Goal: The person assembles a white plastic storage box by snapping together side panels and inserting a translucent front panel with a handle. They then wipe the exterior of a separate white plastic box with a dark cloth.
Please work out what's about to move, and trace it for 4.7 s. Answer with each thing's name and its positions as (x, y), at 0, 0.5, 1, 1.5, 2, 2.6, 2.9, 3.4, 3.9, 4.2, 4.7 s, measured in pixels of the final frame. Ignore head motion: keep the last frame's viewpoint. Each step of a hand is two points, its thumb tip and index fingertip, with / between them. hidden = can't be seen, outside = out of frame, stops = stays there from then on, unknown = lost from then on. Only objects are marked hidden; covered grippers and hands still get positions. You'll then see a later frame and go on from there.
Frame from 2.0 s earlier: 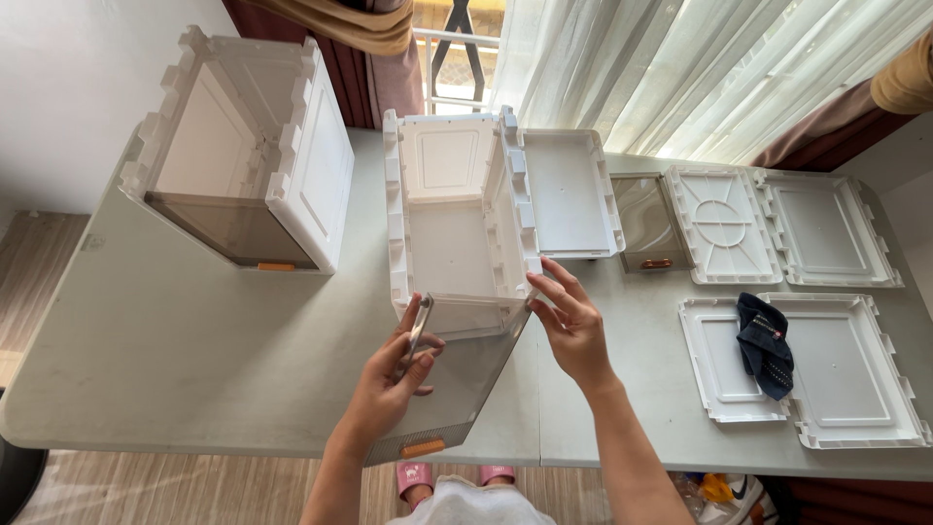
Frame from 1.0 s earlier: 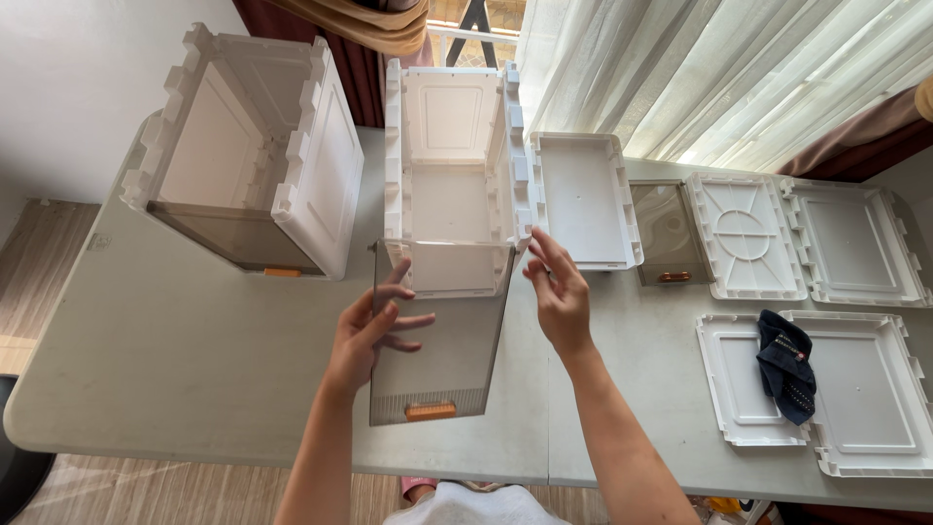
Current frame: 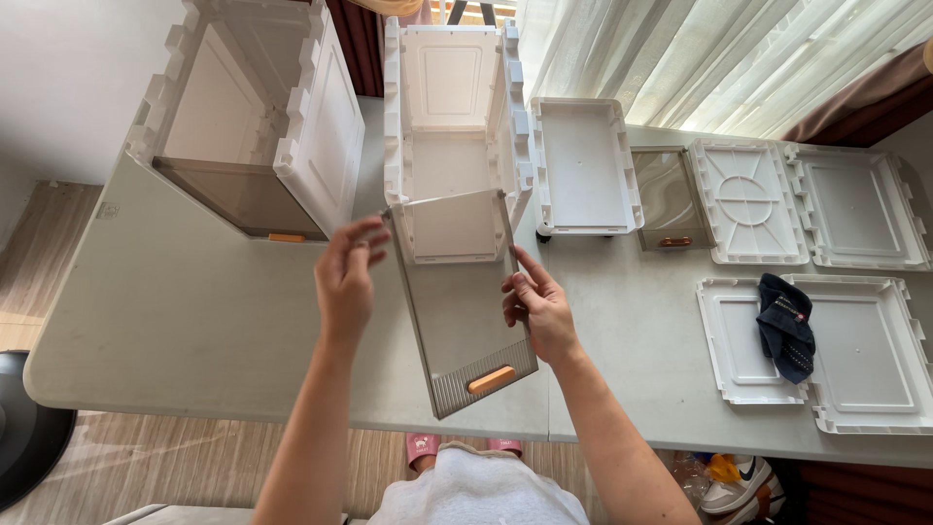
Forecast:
tall translucent panel with orange handle: (462, 299) (476, 294) (473, 291) (468, 285) (466, 278) (464, 253) (462, 246) (455, 247) (453, 245) (453, 245) (452, 226)
left hand: (359, 244)/(378, 222) (414, 206)/(416, 169) (403, 208)/(410, 172) (393, 212)/(410, 174) (408, 210)/(410, 177) (410, 210)/(413, 179) (404, 211)/(408, 172) (412, 251)/(383, 205) (405, 254)/(392, 223) (419, 260)/(396, 227) (395, 239)/(373, 198)
right hand: (518, 275)/(512, 249) (530, 274)/(527, 248) (530, 273)/(528, 247) (523, 271)/(524, 244) (517, 281)/(522, 247) (510, 270)/(505, 254) (508, 275)/(509, 265) (490, 267)/(499, 241) (488, 259)/(493, 244) (492, 261)/(496, 241) (517, 232)/(551, 186)

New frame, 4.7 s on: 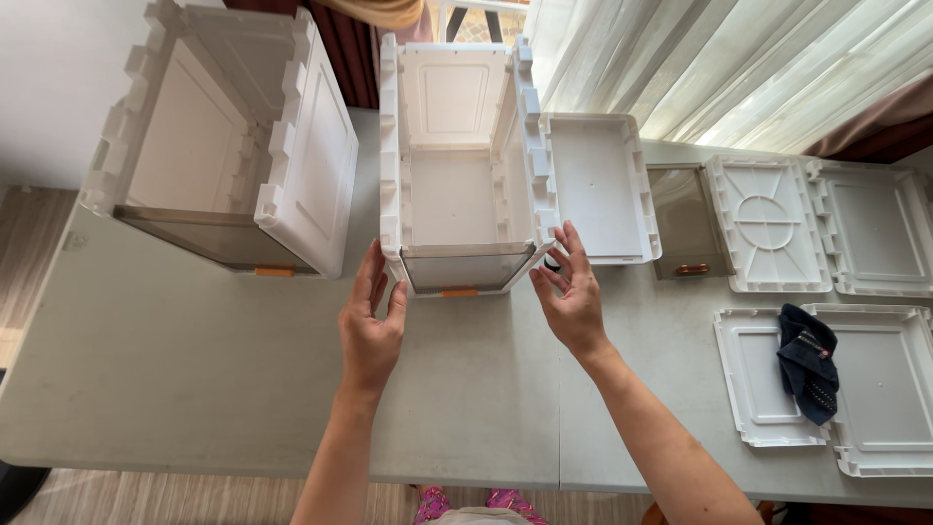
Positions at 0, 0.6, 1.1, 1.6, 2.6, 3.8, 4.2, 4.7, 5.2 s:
tall translucent panel with orange handle: (464, 271) (472, 273) (470, 272) (467, 272) (419, 260) (378, 257) stops
white plastic storage box: (461, 169) (464, 175) (463, 174) (463, 172) (425, 167) (375, 159) stops
left hand: (401, 287)/(376, 243) (403, 288)/(391, 235) (409, 283)/(392, 233) (407, 287)/(381, 226) (342, 272)/(326, 211) (500, 366)/(490, 333) (572, 372)/(565, 343) (583, 367)/(578, 338) (556, 352)/(552, 325)
right hand: (532, 272)/(568, 222) (548, 266)/(558, 213) (552, 267)/(554, 210) (533, 249)/(538, 206) (493, 242)/(486, 197) (652, 353)/(664, 317) (718, 361)/(715, 336) (735, 355)/(727, 339) (704, 343)/(694, 328)

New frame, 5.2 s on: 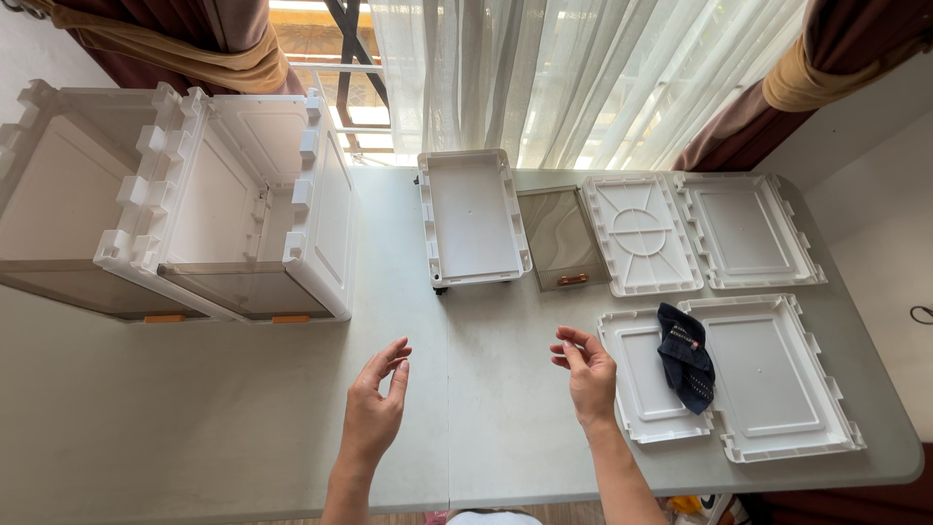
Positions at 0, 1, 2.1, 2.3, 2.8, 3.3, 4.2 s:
dark cloth: (685, 357) (685, 357) (675, 340) (687, 325) (665, 317) (645, 318) (664, 337)
white base tray with black wheels: (474, 217) (474, 217) (474, 217) (474, 217) (474, 217) (459, 217) (485, 257)
left hand: (406, 363)/(406, 339) (458, 358)/(450, 325) (587, 356)/(578, 334) (576, 355)/(570, 336) (496, 313)/(497, 307) (456, 281)/(458, 278) (466, 292)/(467, 280)
right hand: (568, 343)/(559, 331) (610, 361)/(602, 350) (654, 364)/(660, 347) (676, 349)/(675, 332) (656, 327)/(660, 309) (638, 325)/(639, 309) (659, 345)/(660, 331)

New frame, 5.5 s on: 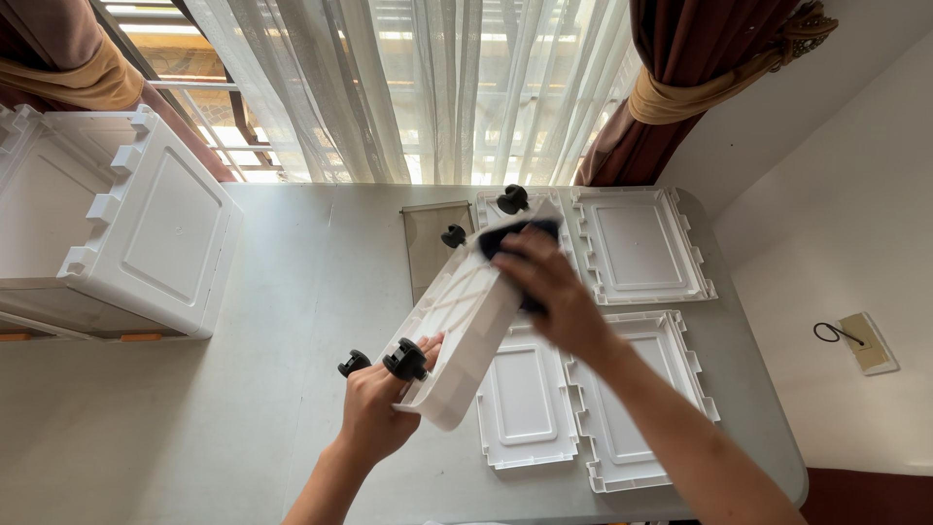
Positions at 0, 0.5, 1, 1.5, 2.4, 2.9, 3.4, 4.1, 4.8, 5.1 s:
dark cloth: (519, 248) (490, 295) (507, 287) (580, 281) (585, 275) (527, 285) (466, 305) (538, 244) (445, 322) (479, 266)
white base tray with black wheels: (466, 318) (479, 298) (491, 308) (468, 338) (480, 320) (517, 312) (499, 296) (483, 298) (483, 292) (471, 295)
left hand: (413, 379)/(440, 343) (419, 373)/(448, 328) (427, 371)/(441, 345) (411, 401)/(413, 398) (352, 376)/(346, 344) (487, 385)/(465, 313) (479, 344)/(474, 333) (453, 363)/(448, 321) (446, 341)/(447, 335) (447, 349)/(433, 310)
right hand: (522, 298)/(497, 260) (497, 351)/(467, 316) (512, 335)/(484, 303) (567, 285)/(570, 224) (561, 296)/(575, 247) (537, 321)/(508, 283) (467, 349)/(432, 332) (539, 275)/(522, 241) (441, 376)/(406, 357) (478, 308)/(460, 277)

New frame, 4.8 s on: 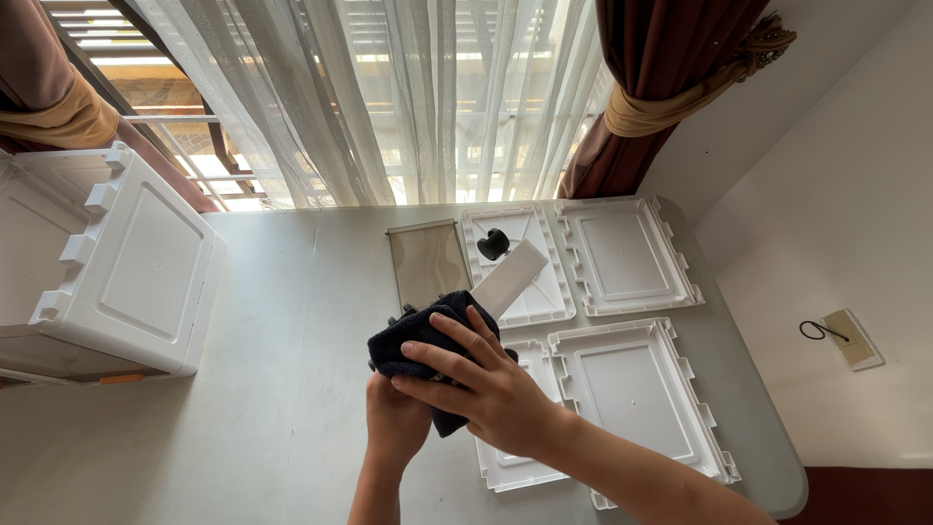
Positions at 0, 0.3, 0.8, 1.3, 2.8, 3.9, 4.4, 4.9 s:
dark cloth: (433, 350) (464, 291) (461, 320) (518, 272) (458, 350) (497, 361) (501, 332) (497, 327)
white base tray with black wheels: (469, 318) (457, 322) (476, 322) (464, 329) (464, 342) (465, 355) (463, 344) (467, 343)
left hand: (436, 367)/(437, 360) (437, 376)/(420, 337) (451, 376)/(436, 336) (443, 380)/(432, 347) (464, 376)/(454, 350) (490, 381)/(469, 348) (458, 383)/(442, 354) (465, 379)/(447, 350)
right hand: (433, 405)/(395, 390) (466, 332)/(445, 304) (465, 372)/(440, 342) (524, 302)/(501, 268) (439, 397)/(433, 363) (497, 295)/(501, 328) (496, 335)/(483, 322) (493, 340)/(481, 328)

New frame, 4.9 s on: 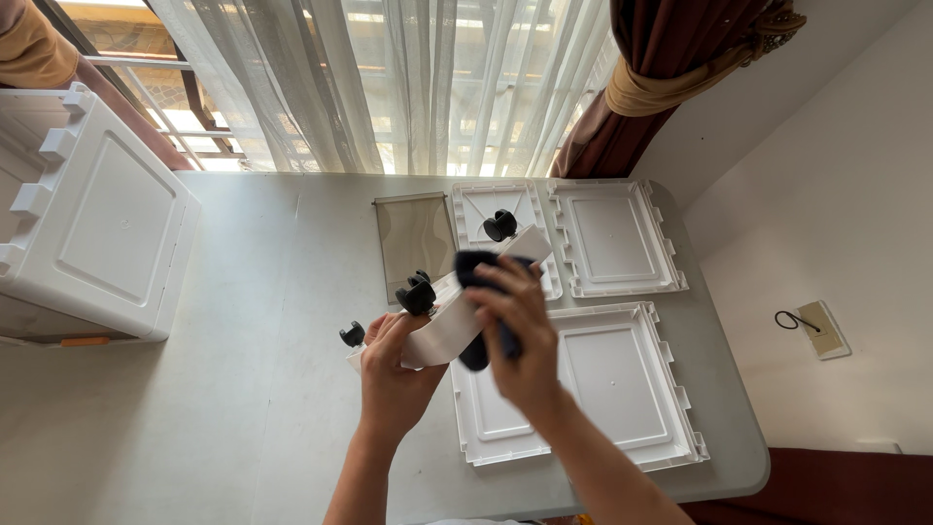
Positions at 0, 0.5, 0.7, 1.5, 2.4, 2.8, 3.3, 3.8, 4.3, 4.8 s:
dark cloth: (487, 296) (521, 281) (539, 281) (544, 295) (516, 309) (464, 321) (521, 272) (462, 310) (536, 278) (585, 284)
white base tray with black wheels: (455, 312) (460, 315) (465, 312) (464, 305) (487, 329) (498, 320) (434, 317) (464, 303) (432, 326) (448, 327)
left hand: (451, 348)/(434, 317) (439, 362)/(431, 328) (426, 366)/(426, 327) (418, 363)/(409, 331) (455, 392)/(432, 307) (441, 356)/(438, 325) (372, 374)/(357, 344) (405, 359)/(392, 326) (369, 366)/(358, 342) (377, 366)/(366, 334)
right hand: (482, 309)/(471, 296) (510, 270)/(509, 252) (531, 254)/(535, 238) (559, 285)/(555, 224) (502, 338)/(503, 281) (451, 361)/(439, 320) (506, 287)/(502, 258) (461, 339)/(439, 302) (529, 297)/(515, 256) (599, 235)/(575, 219)

